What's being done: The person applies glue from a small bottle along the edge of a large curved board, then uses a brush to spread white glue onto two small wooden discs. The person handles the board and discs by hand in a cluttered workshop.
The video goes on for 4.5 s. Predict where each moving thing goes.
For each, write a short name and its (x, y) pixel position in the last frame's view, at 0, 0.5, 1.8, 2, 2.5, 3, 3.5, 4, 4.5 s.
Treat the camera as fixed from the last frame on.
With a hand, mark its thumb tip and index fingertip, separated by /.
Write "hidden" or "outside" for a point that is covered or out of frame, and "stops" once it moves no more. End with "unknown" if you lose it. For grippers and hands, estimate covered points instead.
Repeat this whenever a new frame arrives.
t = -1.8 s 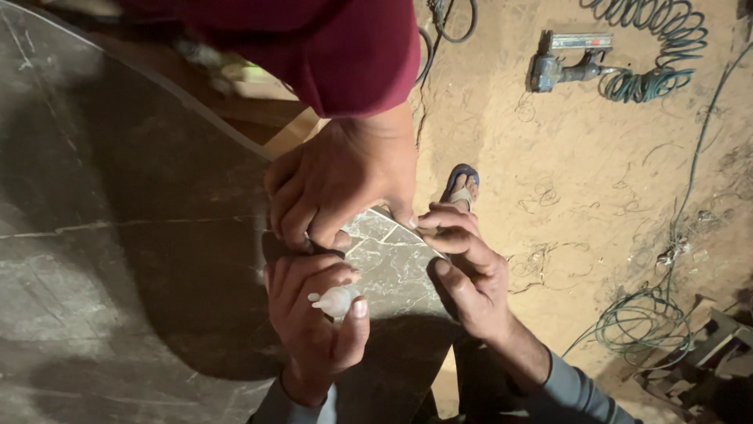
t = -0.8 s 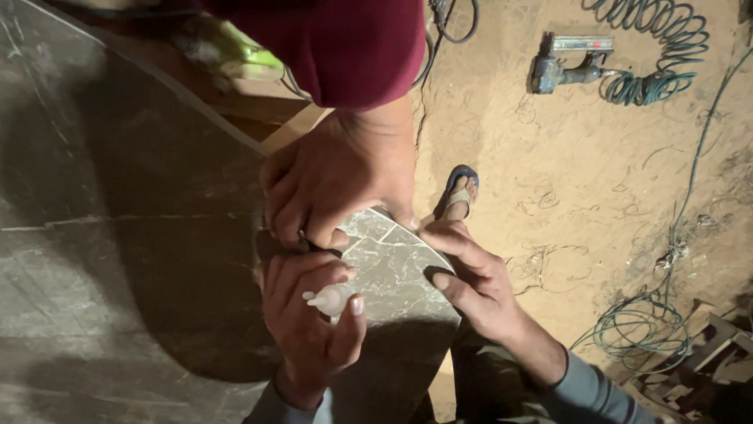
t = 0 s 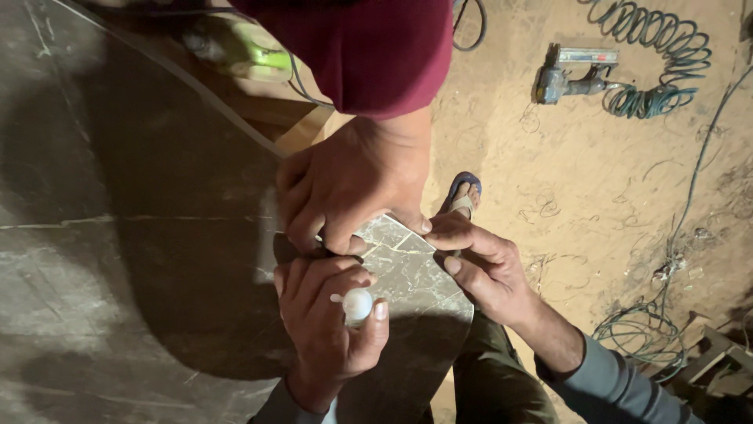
small white glue bottle: (356, 305) (362, 303) (360, 294) (361, 292) (362, 292) (370, 293) (368, 284) (372, 280) (370, 287)
left hand: (383, 295)/(365, 279) (388, 293)/(368, 278) (383, 288)/(367, 267) (385, 284)/(369, 267) (387, 284)/(370, 266) (395, 282)/(377, 265) (396, 273)/(375, 260) (396, 270)/(378, 259) (394, 279)/(377, 263)
right hand: (449, 265)/(431, 247) (447, 265)/(431, 244) (448, 271)/(432, 238) (453, 278)/(439, 245) (466, 296)/(458, 262) (452, 268)/(437, 230) (450, 248)/(426, 213) (491, 288)/(478, 252) (511, 266)/(504, 215)

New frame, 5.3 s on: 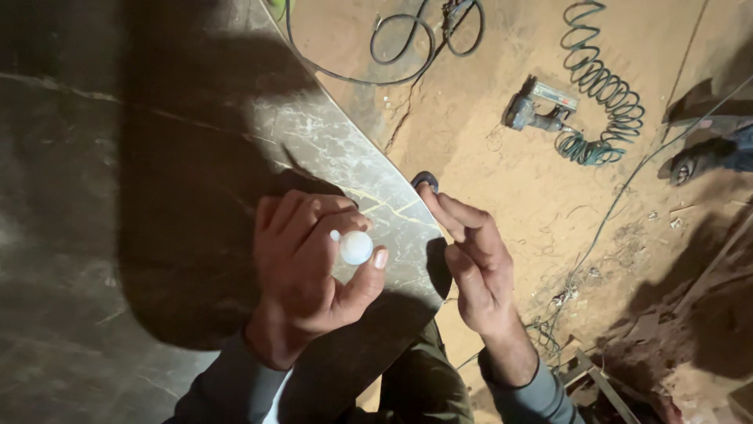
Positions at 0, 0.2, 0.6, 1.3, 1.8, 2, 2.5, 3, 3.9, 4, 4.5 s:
small white glue bottle: (355, 247) (356, 249) (352, 250) (454, 330) (470, 299) (470, 301) (471, 306) (468, 304) (469, 294) stops
left hand: (384, 241)/(359, 227) (381, 244)/(360, 229) (379, 250)/(356, 233) (463, 352)/(446, 285) (391, 326)/(366, 314) (396, 330)/(368, 314) (402, 341)/(373, 317) (406, 345)/(377, 316) (407, 348)/(377, 324) stops
right hand: (452, 248)/(445, 199) (453, 258)/(449, 211) (453, 277)/(458, 233) (446, 341)/(468, 314) (457, 304)/(481, 290) (454, 306)/(481, 293) (457, 309)/(486, 317) (452, 307)/(491, 321) (450, 297)/(491, 308) (451, 298)/(494, 314) (453, 295)/(490, 303)

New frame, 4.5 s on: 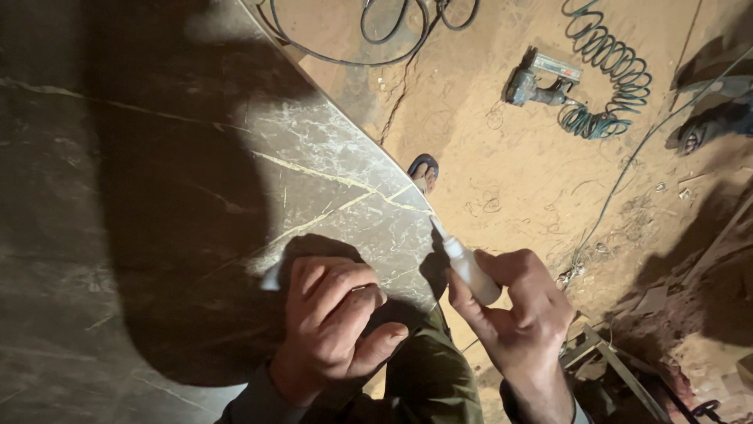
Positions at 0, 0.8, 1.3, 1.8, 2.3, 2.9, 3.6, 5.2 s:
small white glue bottle: (469, 270) (378, 335) (351, 321) (360, 318) (360, 310) (370, 348) outside outside
left hand: (409, 323)/(376, 301) (406, 352)/(384, 288) (372, 322)/(357, 295) (381, 315)/(347, 294) (385, 304)/(367, 279) (401, 292)/(381, 294) outside outside
right hand: (452, 270)/(489, 275) (359, 352)/(393, 316) (385, 244)/(393, 161) (398, 249)/(408, 189) (408, 261)/(429, 216) (442, 262)/(439, 227) outside outside

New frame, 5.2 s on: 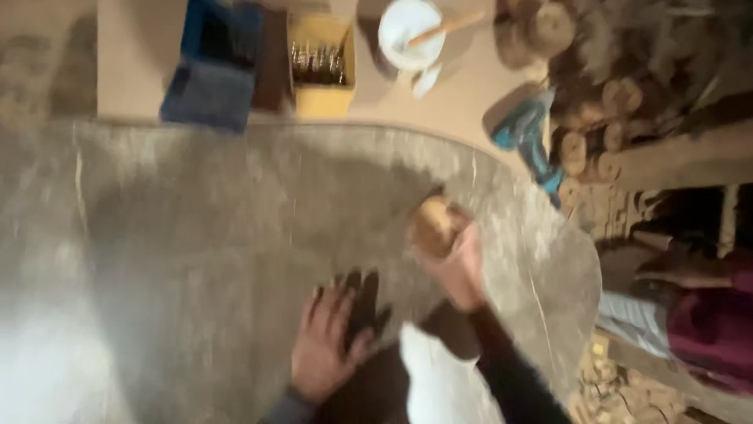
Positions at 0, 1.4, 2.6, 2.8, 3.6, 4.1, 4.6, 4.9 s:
round wooden disc: (435, 228) (379, 365) (370, 384) (354, 376) (348, 377) (348, 378) (337, 382) (329, 417)
round wooden disc: (435, 224) (391, 387) stops
round wooden disc: (435, 219) (462, 392) (466, 404) (447, 392) (427, 403) stops
white glue tub: (411, 35) hidden hidden hidden (411, 31) (427, 91) (411, 309) (412, 325)
flat wooden glue brush: (442, 29) (442, 29) (442, 29) (442, 29) (442, 29) (474, 60) (439, 312) (439, 312)
left hand: (365, 335)/(347, 295) (394, 378)/(365, 354) (369, 406)/(355, 366) (356, 393)/(343, 354) (349, 402)/(345, 353) (352, 404)/(341, 352) (348, 405)/(323, 365) outside/(301, 404)
right hand: (432, 235)/(449, 209) (446, 397)/(471, 368) (445, 408)/(473, 369) (429, 411)/(451, 358) (391, 50)/(404, 39) (445, 146)/(449, 141) (424, 336)/(420, 326) (428, 308)/(442, 293)

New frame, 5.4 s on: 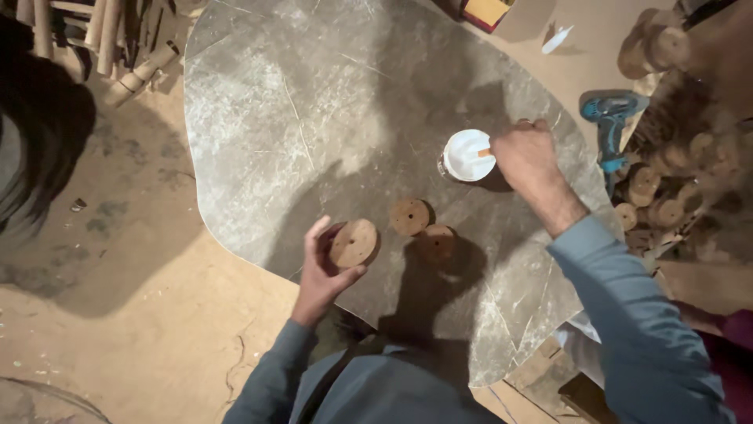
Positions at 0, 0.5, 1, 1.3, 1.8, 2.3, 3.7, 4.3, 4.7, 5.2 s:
round wooden disc: (354, 244) (276, 252) (303, 172) (347, 180) (401, 408) outside outside outside outside outside
flat wooden glue brush: (482, 153) (477, 175) (473, 195) (458, 230) outside outside outside outside outside outside
left hand: (363, 272)/(328, 218) (248, 276)/(265, 246) (278, 193)/(298, 151) (301, 178)/(369, 164) (441, 359)/outside outside outside outside outside outside
right hand: (503, 153)/(501, 153) (492, 174)/(493, 174) (476, 204)/(471, 204) (463, 258)/(457, 251) outside outside outside outside outside outside

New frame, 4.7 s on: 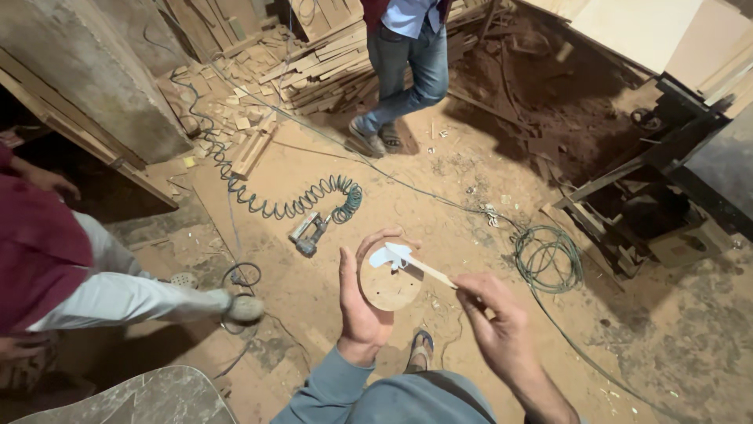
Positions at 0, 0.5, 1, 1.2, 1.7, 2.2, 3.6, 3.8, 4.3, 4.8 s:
round wooden disc: (391, 274) (386, 267) (398, 276) (404, 293) (368, 307) (278, 321) (291, 320) (301, 327) (344, 381) outside
flat wooden glue brush: (426, 270) (402, 298) (425, 319) (485, 323) (407, 311) (339, 329) (333, 325) (347, 345) (378, 314) (350, 410)
left hand: (337, 246)/(392, 230) (341, 245)/(388, 231) (355, 249)/(401, 244) (366, 259)/(408, 259) (339, 280)/(375, 277) (224, 302)/(280, 276) (245, 301)/(299, 284) (251, 313)/(302, 295) (299, 402)/(329, 367) outside
right hand: (462, 302)/(458, 289) (453, 312)/(446, 296) (475, 337)/(470, 325) (515, 352)/(512, 339) (428, 336)/(424, 327) (375, 343)/(368, 334) (352, 332)/(353, 329) (371, 342)/(366, 338) (395, 315)/(399, 316) (364, 401)/(368, 406)

